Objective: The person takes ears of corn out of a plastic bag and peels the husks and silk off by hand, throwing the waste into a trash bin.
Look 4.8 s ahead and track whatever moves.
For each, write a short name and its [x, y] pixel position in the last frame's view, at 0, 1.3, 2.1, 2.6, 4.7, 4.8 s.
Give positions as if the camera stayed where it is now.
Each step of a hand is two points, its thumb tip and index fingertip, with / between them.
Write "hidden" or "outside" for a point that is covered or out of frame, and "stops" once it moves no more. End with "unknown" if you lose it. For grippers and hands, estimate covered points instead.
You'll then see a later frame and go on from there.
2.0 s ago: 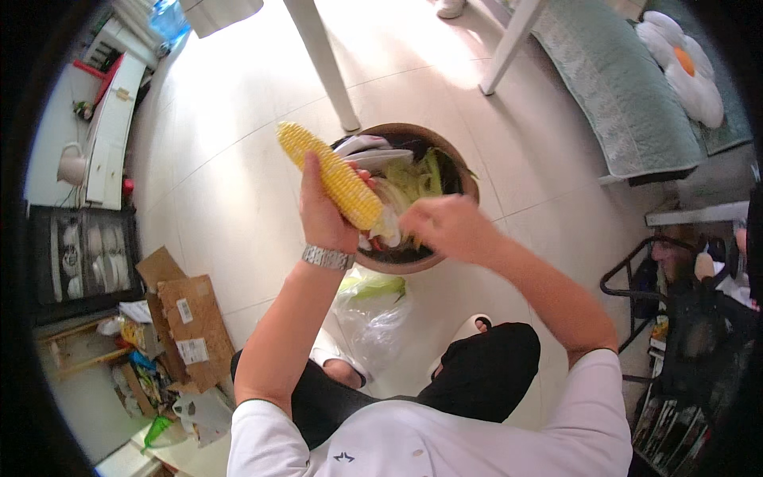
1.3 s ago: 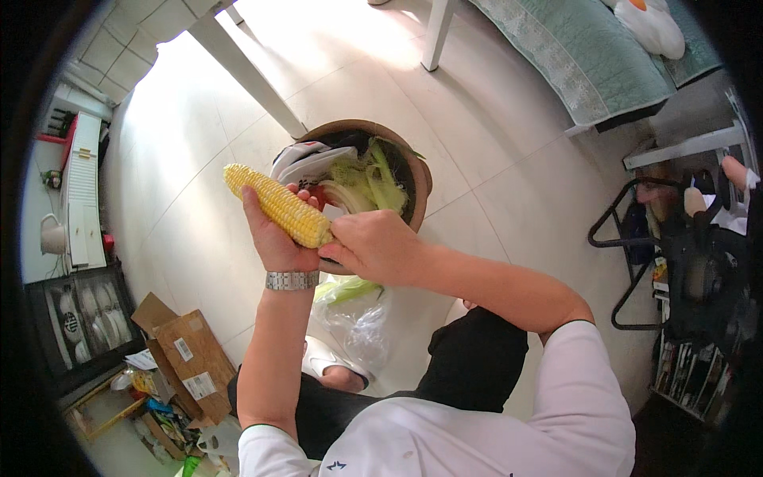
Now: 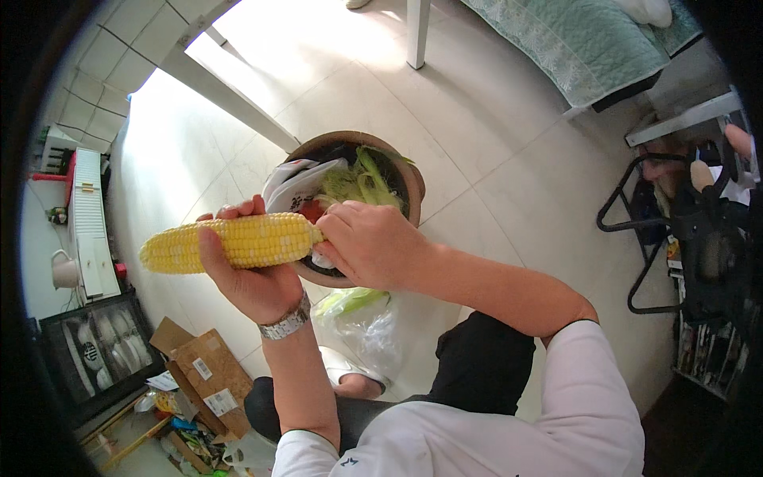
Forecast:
peeled yellow corn cob: [229, 243] [323, 192] [383, 141] [380, 158] [386, 176] [383, 179]
left hand: [202, 234]/[214, 214] [316, 185]/[315, 175] [354, 230]/[349, 205] [318, 205]/[320, 161] [346, 183]/[354, 179] [345, 179]/[357, 195]
right hand: [319, 250]/[333, 236] [358, 241]/[355, 184] [402, 184]/[407, 150] [412, 191]/[416, 142] [425, 176]/[395, 191] [422, 179]/[393, 196]

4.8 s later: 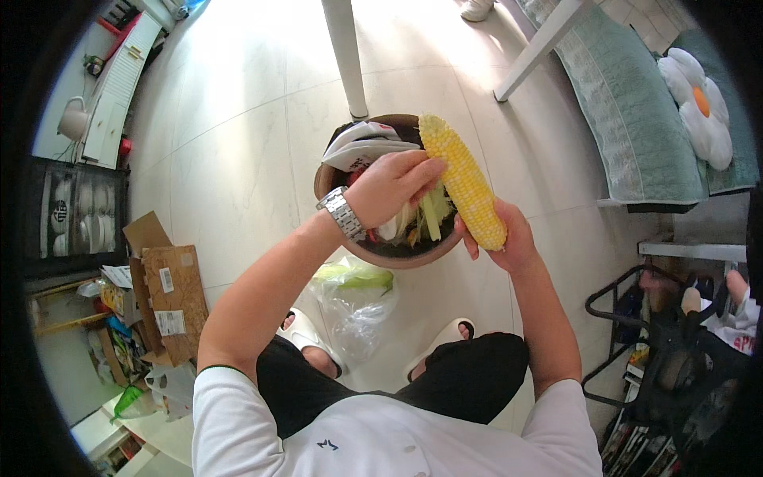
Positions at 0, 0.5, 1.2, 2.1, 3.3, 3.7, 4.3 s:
peeled yellow corn cob: [464, 182] [475, 179] [466, 183] [470, 192] [596, 94] hidden hidden
left hand: [440, 165]/[437, 185] [419, 195]/[418, 170] [411, 203]/[410, 190] [420, 148]/[415, 162] [382, 231]/[372, 228] [383, 237]/[378, 231] [340, 226]/[340, 220]
right hand: [499, 199]/[462, 201] [500, 198]/[457, 187] [482, 198]/[456, 190] [505, 212]/[449, 203] [607, 192]/[625, 101] unknown

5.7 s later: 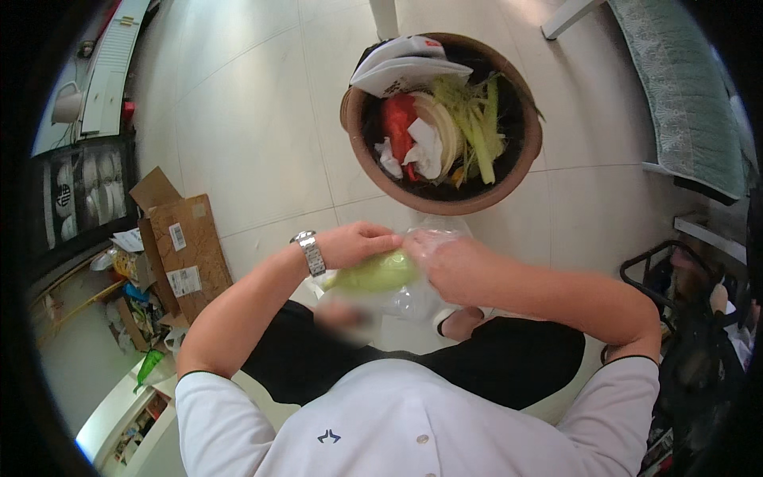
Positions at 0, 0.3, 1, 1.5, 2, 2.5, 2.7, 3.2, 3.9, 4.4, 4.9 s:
ear of corn with green husk: [376, 274] [405, 284] [580, 215] [569, 210] [564, 207] [571, 202] [545, 184] [460, 129] [442, 141] [431, 127] [425, 100]
clear plastic bag: [405, 277] [406, 233] [446, 44] [458, 82] [460, 94] [482, 82] stops
left hand: [395, 238]/[395, 245] [365, 194]/[380, 205] [377, 33]/[395, 10] [448, 113]/[442, 110] [445, 116]/[441, 115] [485, 137]/[498, 97] [516, 204]/[556, 131] [478, 163]/[448, 107] [453, 138]/[431, 116] [401, 82]/[438, 84] [416, 47]/[432, 51]
right hand: [434, 277]/[413, 251] [466, 298]/[446, 261] [590, 271]/[611, 233] [576, 262]/[593, 226] [573, 260]/[587, 226] [580, 256]/[595, 220] [579, 223]/[587, 179] [507, 114]/[499, 107] [487, 78]/[479, 93] [489, 82]/[472, 85] [494, 39]/[478, 48]

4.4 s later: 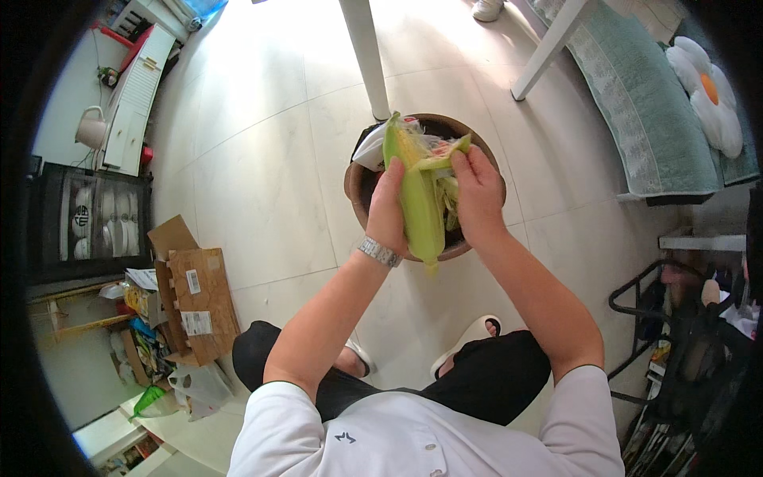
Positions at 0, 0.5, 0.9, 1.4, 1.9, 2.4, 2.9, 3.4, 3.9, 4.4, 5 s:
ear of corn with green husk: [416, 193] [410, 172] [384, 134] [376, 131] [385, 133] [373, 144] [363, 145] [360, 140] [358, 135] [370, 134] [355, 159]
bunch of green corn husks: [446, 155] [444, 150] [428, 202] [446, 199] [450, 213] [454, 192] [449, 194] [427, 199] [424, 192] [424, 213] [439, 271]
left hand: [392, 159]/[421, 159] [402, 132]/[415, 133] [383, 91]/[382, 108] [362, 86]/[365, 100] [369, 93]/[374, 107] [367, 110]/[366, 122] [356, 109]/[362, 120] [348, 101]/[360, 116] [350, 95]/[361, 110] [387, 102]/[378, 107] [355, 116]/[361, 131]
right hand: [456, 154]/[444, 157] [453, 122]/[442, 131] [449, 173]/[449, 189] [461, 178]/[459, 182] [411, 203]/[411, 197] [405, 201]/[418, 195] [402, 207]/[417, 194] [408, 207]/[420, 188] [396, 203]/[413, 182] [409, 220]/[417, 211] [448, 255]/[452, 247]

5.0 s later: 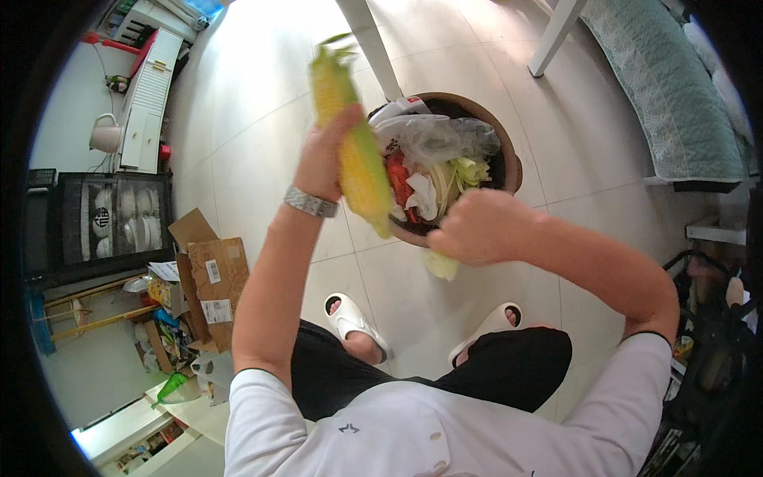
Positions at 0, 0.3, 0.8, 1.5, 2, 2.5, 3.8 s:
ear of corn with green husk: [352, 145] [350, 149] [414, 168] [411, 172] [405, 162] [365, 113] [375, 134]
bunch of green corn husks: [444, 260] [444, 179] [504, 143] stops
bunch of green corn husks with stalk: hidden hidden hidden [450, 151] [434, 177] [440, 192] [424, 203]
left hand: [347, 102]/[357, 116] [356, 113]/[360, 125] [440, 163]/[421, 141] [420, 149]/[422, 134] [401, 124]/[411, 122] [367, 76]/[363, 89] [358, 88]/[387, 111]
right hand: [456, 242]/[460, 233] [444, 196]/[443, 163] [402, 122]/[420, 121] [458, 97]/[446, 123] [473, 78]/[455, 109] [453, 149]/[452, 175] [417, 206]/[431, 196]

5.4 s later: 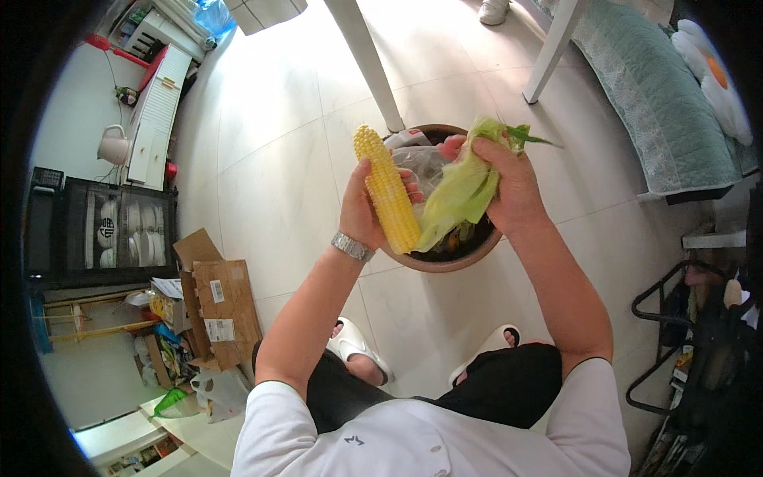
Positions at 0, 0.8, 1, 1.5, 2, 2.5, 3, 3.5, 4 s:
ear of corn with green husk: [386, 190] [316, 160] [330, 154] [335, 203] [349, 211] [374, 213] [448, 204] [481, 197] [489, 201]
bunch of green corn husks: [497, 172] [497, 172] [497, 172] [482, 194] [484, 188] [474, 202] [484, 208] stops
bunch of green corn husks with stalk: [465, 181] [405, 291] [436, 217] [457, 238] [451, 233] stops
left hand: [374, 160]/[397, 155] [307, 121]/[320, 131] [326, 115]/[332, 125] [334, 171]/[344, 169] [351, 184]/[359, 180] [391, 197]/[382, 191] [399, 158]/[431, 159] [425, 207]/[416, 220] [409, 189]/[416, 178]
right hand: [474, 143]/[464, 138] [419, 282]/[423, 270] [444, 224]/[455, 210] [470, 245]/[458, 231] [468, 245]/[461, 232] [474, 232]/[480, 230] [448, 240]/[472, 175] [491, 215]/[472, 198] [501, 225]/[485, 188]

